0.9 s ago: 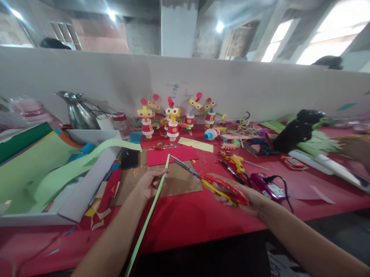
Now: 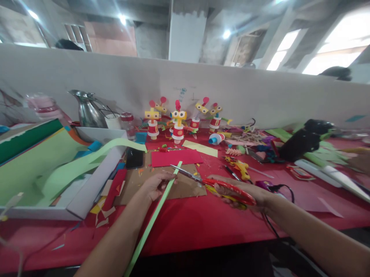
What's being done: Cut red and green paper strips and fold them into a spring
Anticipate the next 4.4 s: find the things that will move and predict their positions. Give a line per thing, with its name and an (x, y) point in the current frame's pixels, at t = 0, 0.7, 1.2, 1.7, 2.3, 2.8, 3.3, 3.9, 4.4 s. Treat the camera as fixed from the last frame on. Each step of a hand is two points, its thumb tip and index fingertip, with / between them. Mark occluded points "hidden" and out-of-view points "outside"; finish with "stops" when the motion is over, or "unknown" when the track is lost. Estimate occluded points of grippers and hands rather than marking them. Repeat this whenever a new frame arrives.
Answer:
light green paper strip: (156, 212) (154, 217) (172, 185) (178, 164) (172, 162) (171, 162) (161, 165) (160, 161) (181, 138)
scissors with red and yellow handles: (214, 185) (215, 183) (216, 171) (223, 174) stops
left hand: (176, 176)/(175, 177) (176, 176)/(175, 178) (148, 159)/(147, 160) (148, 160)/(145, 162) (140, 159)/(140, 158) (139, 156)/(138, 159) (160, 161)/(159, 160) (169, 166)/(166, 168) (172, 167)/(173, 168)
right hand: (214, 184)/(206, 183) (211, 180)/(209, 183) (215, 173)/(216, 171) (188, 162)/(189, 161) (202, 162)/(202, 161) (202, 162)/(203, 162) (193, 167)/(193, 168) (185, 174)/(184, 177) (192, 166)/(191, 167)

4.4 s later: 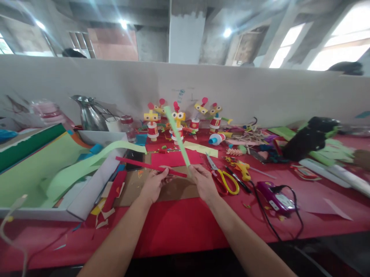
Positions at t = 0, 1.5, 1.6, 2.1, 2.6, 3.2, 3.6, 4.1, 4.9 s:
light green paper strip: (179, 139) (192, 145) (192, 145) (186, 146) (186, 147) (183, 143) (154, 155) (153, 153) (161, 163)
red paper strip: (151, 167) (143, 165) (143, 164) (141, 164) (143, 165) (142, 164) (140, 161) (139, 162) (155, 144)
left hand: (170, 168)/(170, 169) (175, 176)/(173, 173) (176, 176)/(173, 173) (176, 175)/(173, 174) (176, 176)/(174, 175) (176, 175)/(173, 176) (173, 172)/(173, 174) (174, 174)/(176, 172) (171, 169)/(166, 173)
right hand: (190, 167)/(188, 168) (179, 172)/(179, 174) (178, 173)/(178, 174) (177, 176)/(178, 175) (178, 176)/(178, 175) (176, 177)/(177, 177) (176, 177)/(174, 178) (177, 175)/(177, 174) (187, 172)/(185, 174)

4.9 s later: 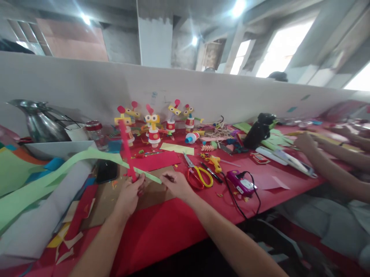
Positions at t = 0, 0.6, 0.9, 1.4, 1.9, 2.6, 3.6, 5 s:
light green paper strip: (136, 170) (126, 172) (129, 171) (129, 171) (130, 172) (130, 171) (114, 167) (105, 165)
red paper strip: (127, 151) (109, 154) (124, 153) (126, 156) (131, 156) (132, 155) (103, 153) (179, 135)
yellow hot glue gun: (215, 162) (212, 159) (208, 155) (188, 173) (176, 186) (172, 185) (213, 157) (215, 164)
left hand: (147, 174)/(142, 180) (143, 175)/(132, 182) (147, 179)/(141, 182) (148, 182)/(142, 183) (148, 184)/(142, 185) (148, 184)/(144, 184) (139, 171)/(132, 179) (132, 168)/(132, 171)
right hand: (164, 175)/(162, 177) (213, 162)/(213, 164) (207, 166)/(204, 162) (183, 182)/(187, 175) (176, 194)/(177, 190) (173, 193)/(173, 183) (212, 159)/(213, 160) (162, 166)/(164, 166)

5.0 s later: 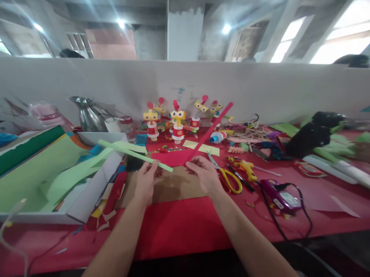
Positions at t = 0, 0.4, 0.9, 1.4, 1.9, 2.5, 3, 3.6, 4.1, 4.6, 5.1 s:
light green paper strip: (136, 155) (146, 156) (150, 155) (148, 160) (147, 161) (146, 163) (147, 162) (144, 164) (137, 168) (221, 199) (214, 163)
red paper strip: (210, 132) (194, 147) (192, 146) (194, 147) (193, 146) (192, 143) (192, 138) (188, 143) (184, 145) (179, 140) (162, 145)
left hand: (159, 161)/(158, 164) (168, 164)/(166, 166) (173, 171)/(171, 169) (177, 176)/(173, 172) (177, 177)/(172, 174) (177, 176)/(173, 172) (179, 175)/(175, 171) (179, 176)/(176, 173) stops
right hand: (189, 163)/(191, 164) (178, 174)/(181, 175) (179, 173)/(182, 175) (180, 173)/(183, 174) (180, 173)/(182, 174) (178, 175)/(179, 176) (178, 174)/(178, 176) (178, 175)/(179, 176) (179, 175)/(180, 176) (176, 179)/(176, 178) (178, 178)/(177, 174)

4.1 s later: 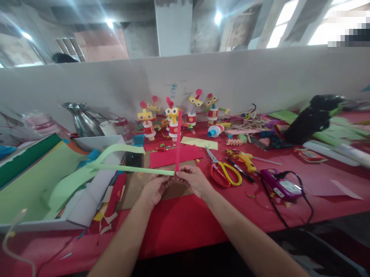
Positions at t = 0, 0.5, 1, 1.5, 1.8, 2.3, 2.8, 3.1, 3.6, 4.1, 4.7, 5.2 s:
light green paper strip: (133, 169) (219, 193) (210, 157) (182, 145) (180, 144) (176, 142) (171, 142) (171, 142) (150, 145) (146, 155) (146, 156) (142, 167)
red paper strip: (179, 142) (173, 137) (157, 144) (139, 166) (138, 168) (135, 170) (125, 192) (214, 194) (204, 151) (195, 147) (187, 149) (182, 141)

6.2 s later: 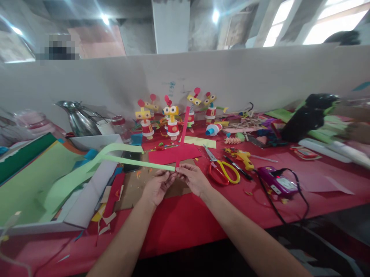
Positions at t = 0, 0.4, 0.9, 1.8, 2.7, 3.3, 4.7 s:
light green paper strip: (140, 163) (215, 175) (210, 162) (183, 151) (176, 139) (168, 140) (146, 159)
red paper strip: (183, 135) (173, 136) (155, 141) (141, 162) (140, 169) (216, 184) (188, 145)
right hand: (177, 168)/(177, 169) (173, 173)/(173, 171) (173, 172)/(170, 173) (175, 169)/(174, 173) (177, 168)/(176, 169) (173, 173)/(173, 172) (174, 169)/(173, 174)

